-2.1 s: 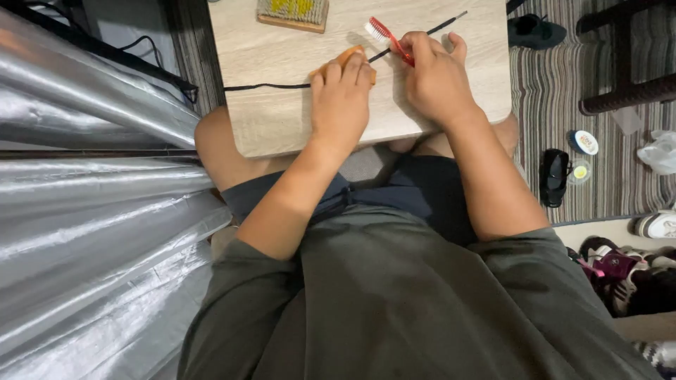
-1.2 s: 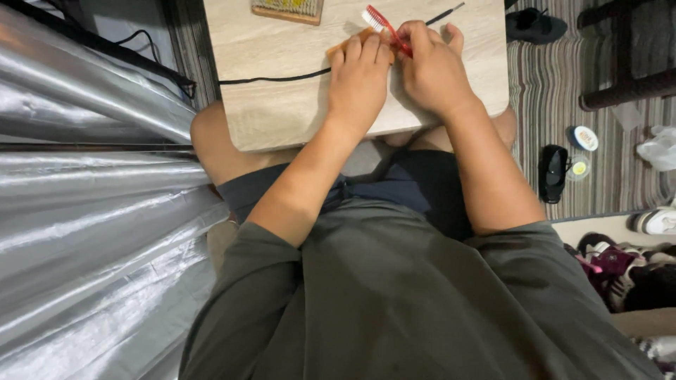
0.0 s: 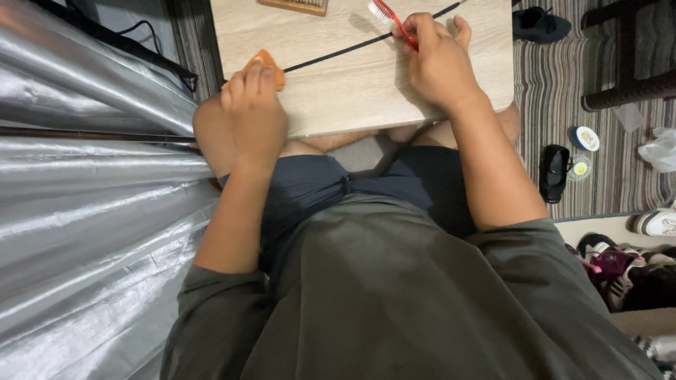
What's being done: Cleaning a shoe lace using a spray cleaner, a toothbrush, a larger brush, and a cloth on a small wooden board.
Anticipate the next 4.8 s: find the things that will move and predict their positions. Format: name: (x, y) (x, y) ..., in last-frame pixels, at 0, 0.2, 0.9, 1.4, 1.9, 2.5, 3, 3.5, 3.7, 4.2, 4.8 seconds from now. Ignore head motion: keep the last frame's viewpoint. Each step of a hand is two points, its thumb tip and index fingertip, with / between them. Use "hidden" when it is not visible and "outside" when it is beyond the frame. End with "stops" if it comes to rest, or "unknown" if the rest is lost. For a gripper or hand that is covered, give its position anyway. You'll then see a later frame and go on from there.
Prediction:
orange cloth: (259, 70) (251, 69) (374, 60) (383, 37) (374, 115) (273, 104) (286, 91) (388, 48) (384, 46) (383, 46) (356, 54)
red toothbrush: (404, 33) (405, 33) (410, 24) (431, 11) (431, 17) (431, 33) (428, 35) (434, 31) (433, 32) stops
black shoelace: (333, 55) (335, 53) (342, 43) (341, 35) (338, 38) (344, 47) (347, 55) (342, 57) (343, 55) (345, 56) (321, 62)
left hand: (272, 91)/(272, 68) (250, 92)/(253, 71) (407, 81)/(408, 56) (417, 52)/(420, 35) (383, 132)/(398, 117) (265, 93)/(268, 95) (278, 87)/(274, 68) (401, 69)/(404, 52) (398, 68)/(406, 47) (401, 66)/(405, 50) (376, 72)/(379, 57)
right hand: (416, 46)/(407, 28) (416, 48)/(410, 27) (412, 44)/(411, 29) (429, 19)/(420, 11) (430, 29)/(421, 20) (431, 53)/(424, 41) stops

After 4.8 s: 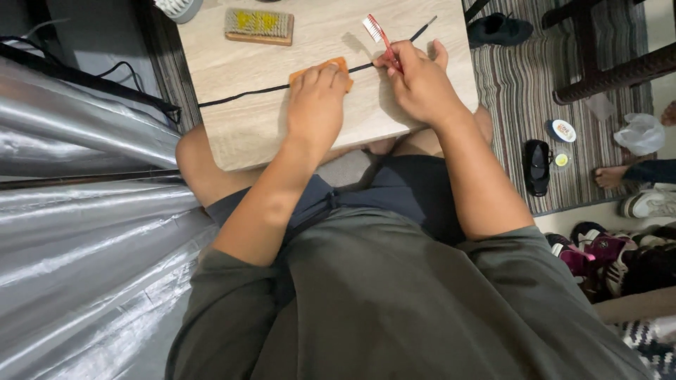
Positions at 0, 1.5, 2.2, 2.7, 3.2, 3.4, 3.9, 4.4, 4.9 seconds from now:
orange cloth: (321, 75) (321, 82) (358, 74) (321, 79) (350, 69) (351, 71) (328, 80) (296, 82) (350, 78)
black shoelace: (287, 87) (287, 87) (317, 78) (294, 78) (312, 74) (315, 76) (295, 82) (329, 72) (314, 79)
left hand: (342, 90)/(343, 75) (345, 95)/(343, 84) (382, 93)/(382, 79) (345, 90)/(342, 80) (373, 89)/(375, 70) (370, 90)/(375, 70) (348, 96)/(352, 82) (319, 92)/(317, 75) (373, 92)/(376, 75)

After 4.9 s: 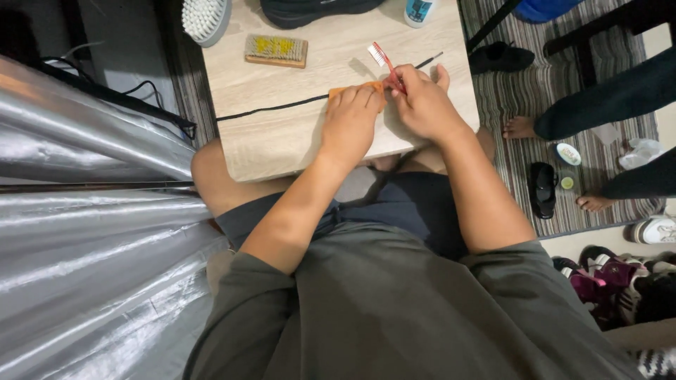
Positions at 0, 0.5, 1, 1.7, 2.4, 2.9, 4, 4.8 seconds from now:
orange cloth: (356, 96) (322, 101) (292, 99) (356, 91) (324, 97) (358, 89) (360, 93) (301, 102)
black shoelace: (322, 97) (350, 90) (328, 91) (323, 92) (350, 89) (325, 92) (325, 98) (333, 95)
left hand: (378, 109)/(380, 94) (337, 113)/(342, 99) (300, 112)/(301, 95) (381, 107)/(381, 95) (344, 107)/(345, 99) (383, 101)/(382, 88) (379, 106)/(381, 91) (317, 113)/(318, 99)

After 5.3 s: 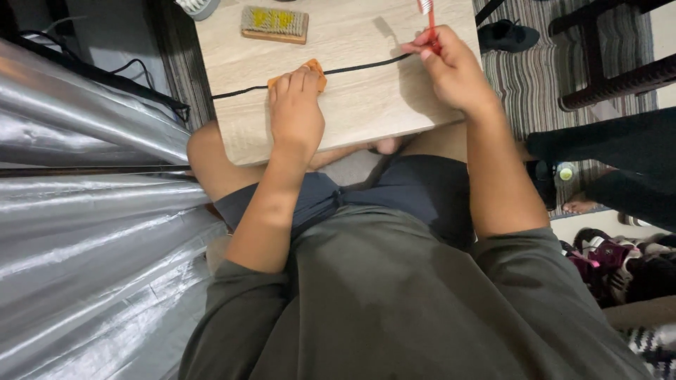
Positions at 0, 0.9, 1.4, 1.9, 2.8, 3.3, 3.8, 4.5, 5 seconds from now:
orange cloth: (298, 79) (298, 78) (298, 78) (358, 58) (343, 74) (336, 78) (334, 76) stops
red toothbrush: (433, 34) (376, 23) stops
black shoelace: (332, 72) (332, 72) (332, 72) (312, 75) (304, 87) (295, 88) stops
spray bottle with blue label: outside outside outside outside outside outside outside (423, 120) (414, 120)
left hand: (313, 95)/(317, 74) (315, 90)/(318, 75) (315, 92)/(317, 75) (372, 79)/(376, 66) (356, 102)/(359, 74) (363, 103)/(353, 78) (359, 96)/(355, 78) (355, 95)/(347, 66) (356, 94)/(349, 66)
right hand: (424, 55)/(417, 43) (378, 28)/(368, 19) (396, 34)/(391, 15) (448, 52)/(448, 31) (415, 75)/(411, 56) (435, 60)/(441, 25) outside (407, 83)/(397, 79) (393, 86)/(387, 88)

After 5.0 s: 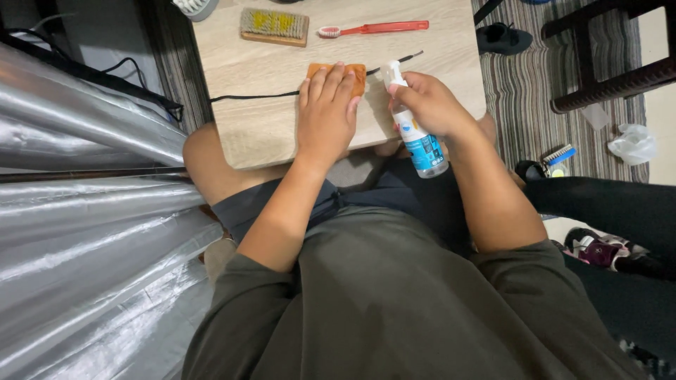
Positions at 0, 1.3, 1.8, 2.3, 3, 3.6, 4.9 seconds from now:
red toothbrush: (374, 28) (374, 28) (374, 28) (374, 28) (400, 53) (392, 94) (415, 83)
spray bottle with blue label: (415, 127) (453, 84) outside outside stops
right hand: (394, 92)/(388, 95) (443, 47)/(440, 32) outside outside (408, 64)/(408, 51) (388, 140)/(394, 91) (419, 109)/(418, 83)

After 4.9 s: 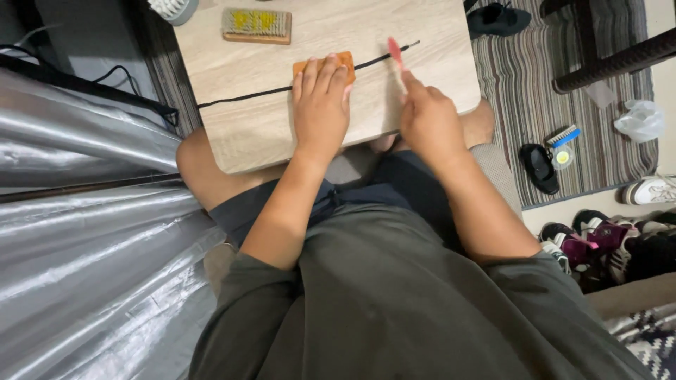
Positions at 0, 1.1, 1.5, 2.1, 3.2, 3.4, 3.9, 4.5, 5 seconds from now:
red toothbrush: (405, 75) (394, 80) (379, 84) (399, 79) (366, 92) (382, 85) (367, 93) (394, 75) (394, 75)
right hand: (410, 102)/(407, 75) (407, 103)/(399, 82) (388, 108)/(378, 87) (403, 98)/(399, 80) (374, 114)/(366, 94) (386, 103)/(383, 89) (377, 113)/(367, 96) (404, 95)/(400, 77) (405, 96)/(397, 83)

